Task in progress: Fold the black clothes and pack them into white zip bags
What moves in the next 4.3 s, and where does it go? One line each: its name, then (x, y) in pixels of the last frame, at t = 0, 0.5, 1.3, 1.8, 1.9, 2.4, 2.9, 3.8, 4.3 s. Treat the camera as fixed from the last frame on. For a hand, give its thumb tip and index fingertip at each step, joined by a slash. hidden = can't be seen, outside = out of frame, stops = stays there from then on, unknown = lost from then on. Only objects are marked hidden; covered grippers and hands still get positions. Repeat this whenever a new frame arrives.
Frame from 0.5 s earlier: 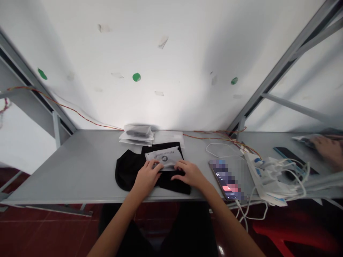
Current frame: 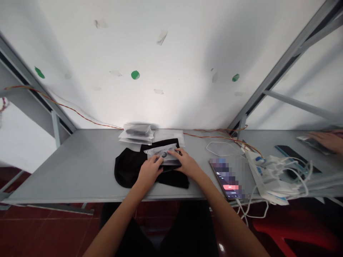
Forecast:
white zip bag with logo: (163, 156) (163, 168) (159, 170) (159, 171) (159, 170) (159, 170) (163, 172) (155, 174) (160, 172)
folded black garment: (167, 163) (165, 163) (160, 164) (162, 165) (162, 165) (160, 164) (164, 171) (157, 173) (158, 174)
left hand: (160, 167)/(164, 160) (158, 158)/(163, 148) (155, 172)/(159, 168) (153, 176)/(157, 166) (155, 176)/(157, 169) (153, 167)/(151, 166) (155, 164)/(155, 166) (144, 167)/(143, 166) (145, 168)/(146, 169)
right hand: (171, 168)/(168, 152) (174, 158)/(173, 153) (170, 177)/(163, 169) (172, 172)/(168, 171) (168, 174)/(169, 174) (172, 171)/(167, 168) (176, 165)/(172, 164) (151, 165)/(150, 161) (144, 167)/(146, 169)

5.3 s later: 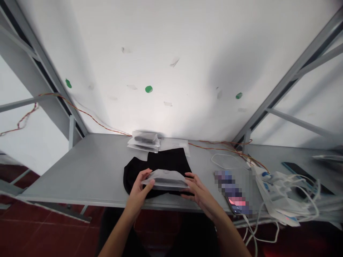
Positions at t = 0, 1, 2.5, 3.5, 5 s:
white zip bag with logo: (167, 179) (106, 151) (117, 139) stops
folded black garment: (167, 181) (107, 153) hidden hidden hidden
black balaclava garment: (160, 166) (160, 166) (170, 180) (170, 175) (183, 186)
right hand: (188, 179)/(186, 175) (113, 151)/(118, 145) (191, 163)/(188, 162) (201, 169)/(200, 164) (193, 211)/(183, 198)

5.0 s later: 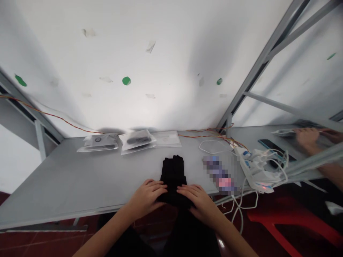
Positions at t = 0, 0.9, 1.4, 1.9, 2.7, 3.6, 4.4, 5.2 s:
black balaclava garment: (174, 180) (184, 169) (192, 159) (192, 159) (178, 173) (168, 190) (164, 196) (150, 180)
white zip bag with logo: (167, 139) (167, 139) (167, 139) (156, 163) (146, 172) (146, 170) (150, 170) (152, 173)
left hand: (167, 200)/(169, 189) (157, 170)/(160, 167) (158, 168)/(160, 158) (156, 179)/(156, 165) (152, 180)/(151, 183) (153, 181)/(152, 183) (153, 183)/(154, 187) (157, 190)/(158, 193)
right hand: (187, 200)/(177, 189) (183, 176)/(186, 167) (163, 166)/(163, 156) (162, 180)/(160, 176) (179, 171)/(186, 159) (169, 179)/(170, 165) (163, 182)/(160, 173) (150, 172)/(149, 168)

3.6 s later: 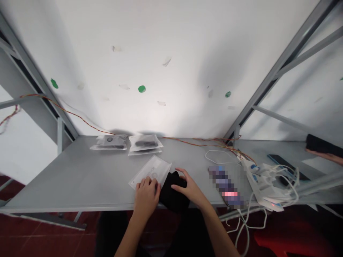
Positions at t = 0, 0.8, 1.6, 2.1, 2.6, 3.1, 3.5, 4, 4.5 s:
black balaclava garment: (175, 192) (171, 197) (160, 179) (161, 184) (159, 181) (166, 189) (168, 190) (179, 171) (178, 147)
white zip bag with logo: (151, 173) (155, 173) (157, 177) (159, 182) (158, 179) (165, 187) (167, 189) (178, 170) (177, 147)
left hand: (158, 184)/(157, 186) (158, 185)/(159, 190) (162, 193)/(162, 196) (162, 212)/(160, 196) (155, 205)/(161, 203) (143, 208)/(149, 207) (145, 201)/(154, 188) (175, 179)/(176, 167) (176, 153)/(175, 145)
right hand: (174, 184)/(175, 170) (169, 186)/(166, 177) (157, 174)/(156, 170) (168, 182)/(169, 175) (165, 209)/(160, 204) (181, 198)/(175, 198) (186, 207)/(183, 192) (178, 178)/(180, 168) (178, 150)/(178, 145)

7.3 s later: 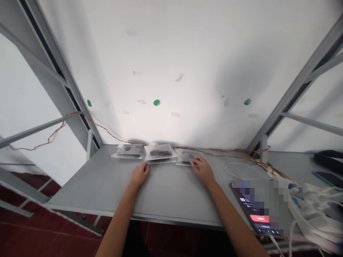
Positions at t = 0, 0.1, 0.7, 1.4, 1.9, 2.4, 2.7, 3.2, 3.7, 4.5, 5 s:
black balaclava garment: (190, 157) (189, 157) (183, 191) (188, 189) (189, 189) (188, 193) (184, 193) (181, 196) (188, 197) (211, 199) (211, 199)
white zip bag with logo: (191, 157) (190, 157) (183, 189) (186, 187) (188, 187) (186, 191) (180, 191) (179, 194) (180, 195) (171, 190) (191, 157)
left hand: (148, 167)/(149, 170) (150, 167)/(151, 170) (175, 205)/(182, 198) (199, 208)/(200, 209) (198, 205)/(199, 208) (160, 200)/(162, 203) (175, 220)/(175, 221) (164, 210)/(168, 194) (167, 214)/(171, 198) (155, 204)/(154, 188) (155, 201)/(153, 188)
right hand: (191, 162)/(189, 163) (190, 163)/(188, 158) (198, 216)/(193, 204) (206, 210)/(204, 209) (211, 208)/(207, 210) (216, 204)/(214, 208) (203, 189)/(203, 180) (191, 196)/(191, 193) (198, 198)/(199, 201) (178, 200)/(172, 187) (203, 173)/(204, 166)

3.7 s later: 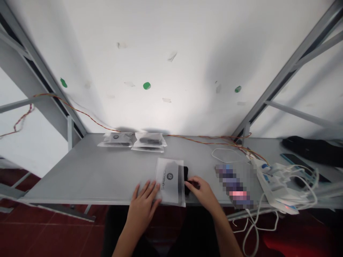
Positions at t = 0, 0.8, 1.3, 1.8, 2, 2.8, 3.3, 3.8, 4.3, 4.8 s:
black balaclava garment: (178, 182) (200, 182) (200, 182) (196, 179) (195, 179) (173, 176) (172, 179) (168, 181) (166, 184) (164, 183)
white zip bag with logo: (170, 181) (161, 177) (181, 145) stops
left hand: (158, 199)/(161, 184) (146, 190)/(144, 176) (145, 188)/(144, 176) (193, 188)/(187, 180) (179, 182)/(178, 179) (144, 176)/(141, 168) (148, 185)/(152, 173) (145, 196)/(146, 194) (151, 185)/(152, 184) (156, 187)/(160, 183)
right hand: (187, 182)/(188, 185) (168, 185)/(162, 173) (192, 160)/(193, 153) (197, 175)/(193, 167) (195, 175)/(192, 169) (195, 173)/(201, 162) (209, 203)/(201, 204) (186, 182)/(183, 170) (180, 171)/(177, 164) (175, 163)/(172, 160)

